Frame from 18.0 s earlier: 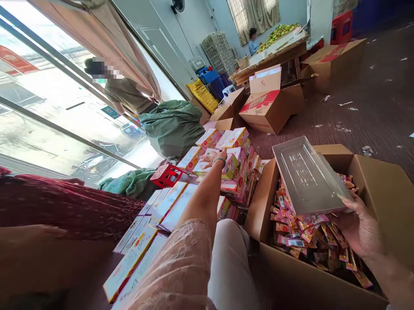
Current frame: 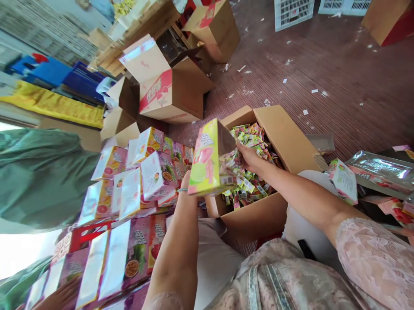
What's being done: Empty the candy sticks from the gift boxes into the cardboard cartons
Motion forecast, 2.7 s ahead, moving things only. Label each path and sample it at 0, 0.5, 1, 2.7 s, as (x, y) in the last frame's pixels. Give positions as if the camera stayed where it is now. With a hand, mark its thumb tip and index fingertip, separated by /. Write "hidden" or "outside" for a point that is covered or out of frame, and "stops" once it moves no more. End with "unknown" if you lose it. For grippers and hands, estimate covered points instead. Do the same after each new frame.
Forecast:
green and pink candy gift box: (215, 158) (206, 161) (219, 173) hidden
right hand: (233, 134)/(235, 146) (232, 147)/(235, 151) (226, 181)/(226, 178) unknown

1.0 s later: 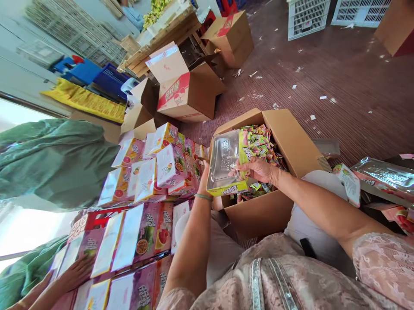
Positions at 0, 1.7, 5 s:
purple passion fruit candy gift box: hidden (176, 297) (236, 161)

